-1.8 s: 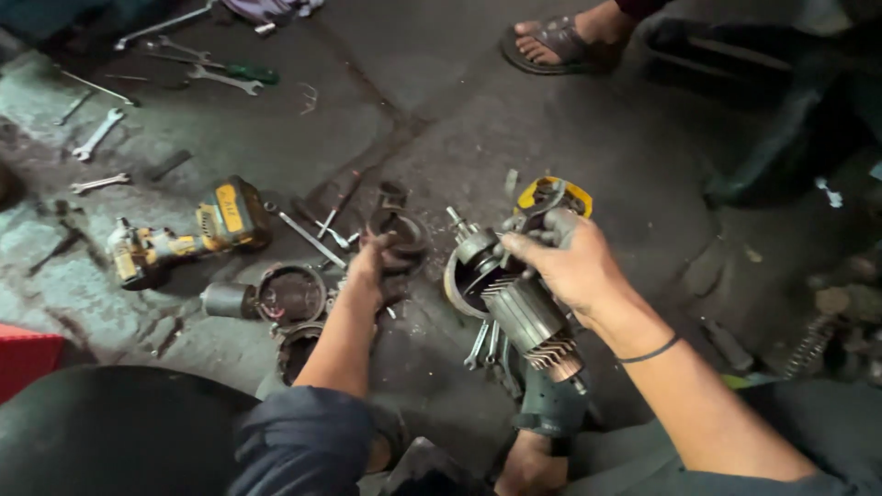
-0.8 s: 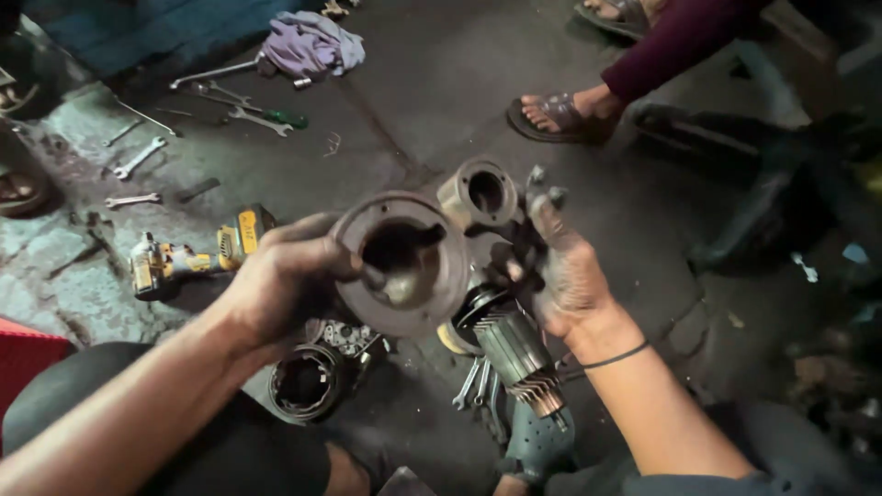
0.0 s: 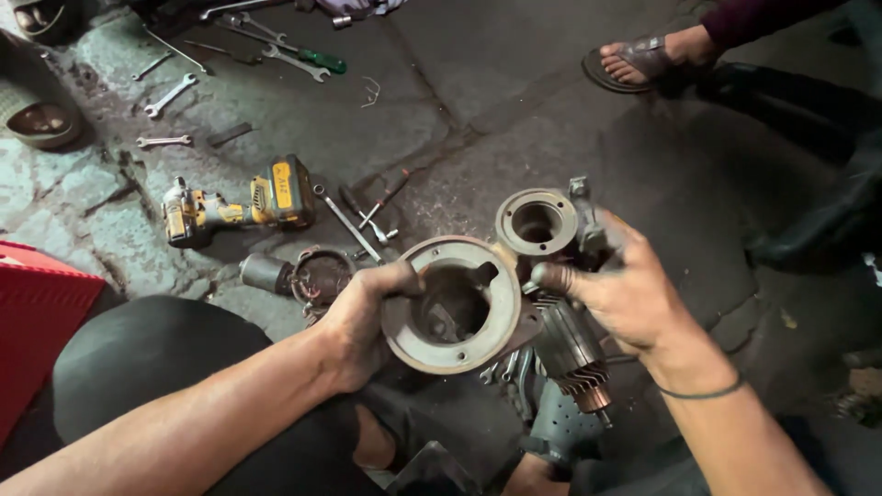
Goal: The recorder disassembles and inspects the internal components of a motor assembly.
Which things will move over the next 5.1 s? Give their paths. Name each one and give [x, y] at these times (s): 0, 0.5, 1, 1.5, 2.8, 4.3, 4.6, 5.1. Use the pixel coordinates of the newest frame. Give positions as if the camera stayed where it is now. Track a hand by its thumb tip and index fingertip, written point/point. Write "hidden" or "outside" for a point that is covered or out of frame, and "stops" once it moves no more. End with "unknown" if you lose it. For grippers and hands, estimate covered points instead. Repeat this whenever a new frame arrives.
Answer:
red metal starter drive housing: [469, 289] [482, 307] [456, 270] [463, 278] stops
Y-shaped metal fork lever: [586, 220] [602, 212] [601, 227] [611, 236] [561, 232] [585, 235] [587, 232] [578, 238]
left hand: [412, 282]/[445, 285] [430, 297]/[473, 304] [405, 287]/[448, 250] [416, 285]/[415, 270] [421, 276]/[414, 266] stops
right hand: [537, 274]/[541, 219] [536, 267]/[562, 233] [692, 183]/[568, 214] [699, 196]/[571, 222] [575, 240]/[573, 230] [596, 223]/[566, 217] [596, 225]/[567, 207] [592, 234]/[562, 200]

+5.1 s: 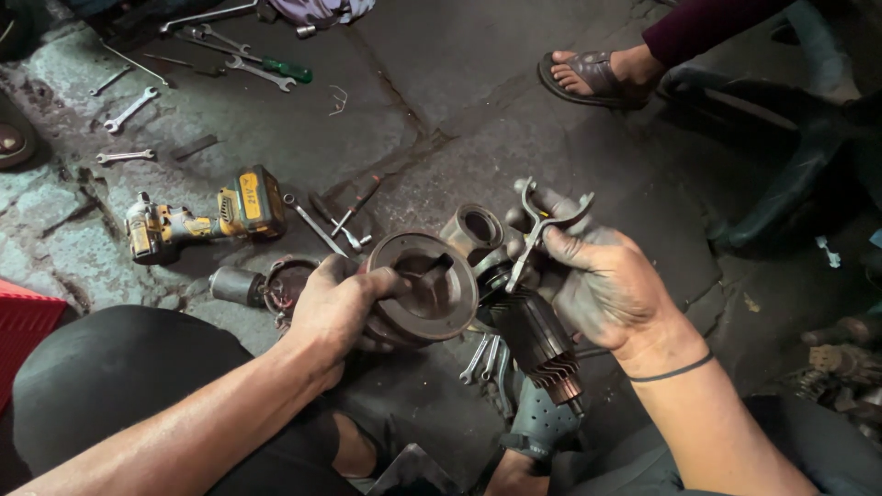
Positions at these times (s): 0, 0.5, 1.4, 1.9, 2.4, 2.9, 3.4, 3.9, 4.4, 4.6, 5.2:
Y-shaped metal fork lever: [537, 231] [534, 230] [541, 255] [526, 266] [533, 269] [563, 254] [485, 279] [460, 284] [439, 288] [443, 288] [450, 288]
left hand: [394, 274]/[385, 263] [396, 280]/[384, 267] [400, 279]/[382, 268] [397, 277]/[383, 264] [397, 274]/[383, 263] [398, 275]/[380, 257] [421, 285]/[375, 252] stops
right hand: [550, 228]/[522, 196] [538, 246]/[523, 190] [571, 244]/[559, 214] [542, 239]/[538, 220] [584, 201]/[531, 217] [621, 216]/[572, 199] [483, 323]/[491, 234] [485, 314]/[431, 261] [486, 282]/[471, 242] [477, 270]/[486, 245] [462, 283]/[501, 188]

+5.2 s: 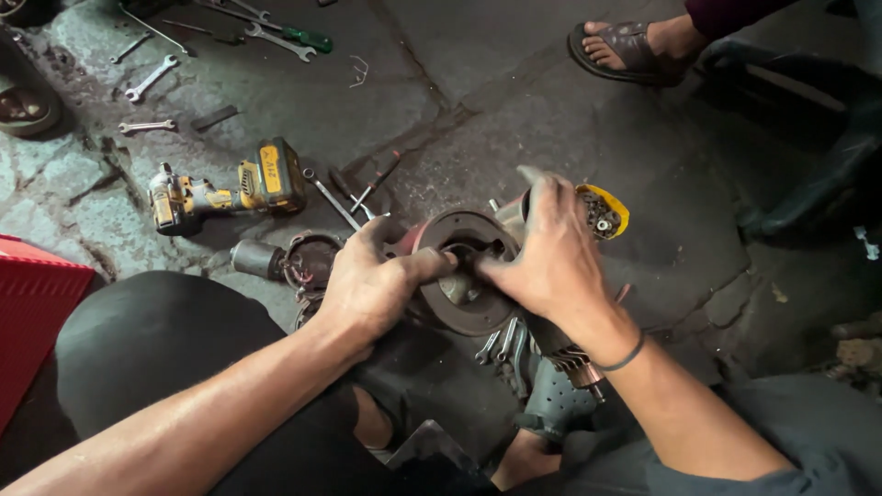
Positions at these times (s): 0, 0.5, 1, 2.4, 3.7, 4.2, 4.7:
red metal starter drive housing: [466, 269] [468, 266] [472, 287] [465, 278] [430, 254] [432, 262] [426, 263]
Y-shaped metal fork lever: [471, 266] [477, 259] [479, 282] [475, 274] [453, 241] [451, 252] [441, 261]
left hand: [445, 261]/[418, 228] [430, 256]/[421, 231] [418, 265]/[431, 230] [415, 233]/[468, 228] [400, 246]/[393, 197] [424, 261]/[416, 206] [404, 243]/[393, 213]
right hand: [483, 261]/[528, 164] [523, 215]/[520, 193] [544, 232]/[509, 252] [560, 253]/[523, 257] [500, 292]/[501, 226] [468, 312]/[440, 263] [466, 308]/[462, 270]

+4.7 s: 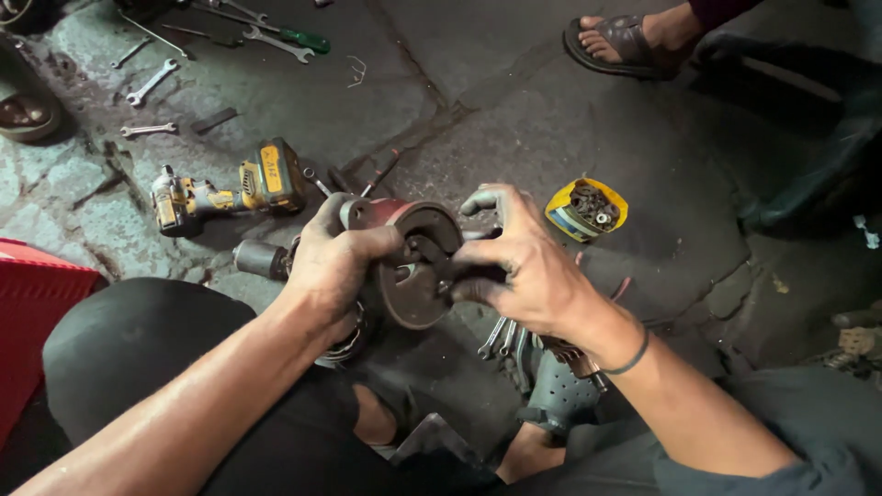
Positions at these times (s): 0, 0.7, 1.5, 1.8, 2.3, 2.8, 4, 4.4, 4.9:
red metal starter drive housing: [418, 259] [410, 262] [405, 269] [406, 265] [398, 261] [400, 263] [440, 280] [435, 275] [431, 283]
Y-shaped metal fork lever: [433, 256] [422, 269] [416, 275] [425, 264] [421, 257] [510, 201] [504, 230] [510, 234] [519, 241]
left hand: [394, 240]/[383, 210] [385, 235]/[369, 198] [396, 253]/[379, 209] [393, 246]/[377, 203] [379, 239]/[365, 207] [378, 240]/[358, 213] [369, 265]/[410, 214] [386, 249]/[414, 241] [408, 269]/[425, 267]
right hand: [459, 302]/[453, 264] [422, 317]/[416, 272] [416, 325]/[418, 289] [450, 294]/[438, 282] [461, 292]/[436, 276] [546, 190]/[536, 182] [519, 221]/[485, 243] [512, 229]/[484, 253] [577, 228]/[497, 231]

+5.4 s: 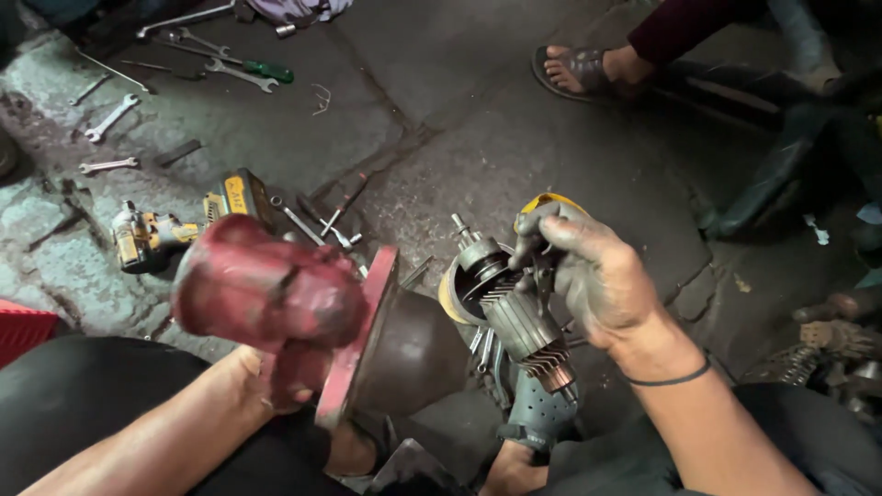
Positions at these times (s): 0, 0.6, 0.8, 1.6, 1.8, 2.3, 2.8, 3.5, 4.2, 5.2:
red metal starter drive housing: [331, 324] [264, 362] [257, 342] [346, 223] [402, 251] [521, 288] [586, 329] [539, 310] stops
Y-shaped metal fork lever: [543, 262] [566, 257] [572, 256] hidden hidden hidden hidden hidden hidden [558, 286]
motor armature with pinion gear: [515, 310] [515, 310] [515, 310] [524, 298] [554, 332] [690, 291] [724, 279] [617, 277] [511, 244] [492, 279]
left hand: [303, 291]/[346, 297] [270, 318]/[312, 318] [284, 266]/[338, 268] [273, 190]/[331, 168] [320, 196]/[375, 209] [466, 219]/[422, 261] [554, 253]/[497, 265] [488, 228]/[467, 244] [523, 338]/[509, 264] [473, 336]/[457, 285]
right hand: [553, 222]/[527, 230] [556, 240]/[559, 238] [532, 287]/[570, 252] [507, 321]/[530, 278] [533, 331]/[530, 315] [652, 263]/[639, 272] [676, 250]/[672, 244] [569, 291]/[595, 247] [481, 277]/[533, 237] [586, 303]/[571, 279]

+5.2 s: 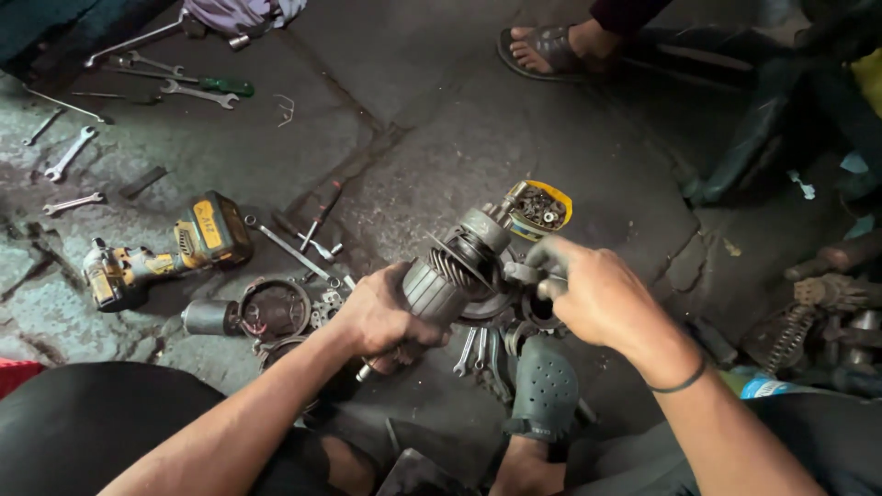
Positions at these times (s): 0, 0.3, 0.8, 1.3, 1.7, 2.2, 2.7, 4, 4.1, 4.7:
Y-shaped metal fork lever: [524, 273] [493, 276] [478, 261] [477, 263] [475, 256] [476, 253] stops
left hand: [439, 337]/[421, 284] [430, 335]/[419, 281] [430, 334]/[420, 283] [433, 336]/[420, 285] [429, 335]/[422, 288] [426, 332]/[417, 283] [423, 326]/[426, 284] [419, 325]/[424, 296] stops
right hand: [553, 287]/[536, 264] [505, 292]/[511, 265] [496, 265]/[528, 234] [497, 277]/[518, 235] [496, 263]/[513, 240] [498, 260]/[516, 237] [485, 263]/[509, 219] [485, 265]/[511, 221] [486, 263]/[511, 218] [484, 259]/[500, 214]

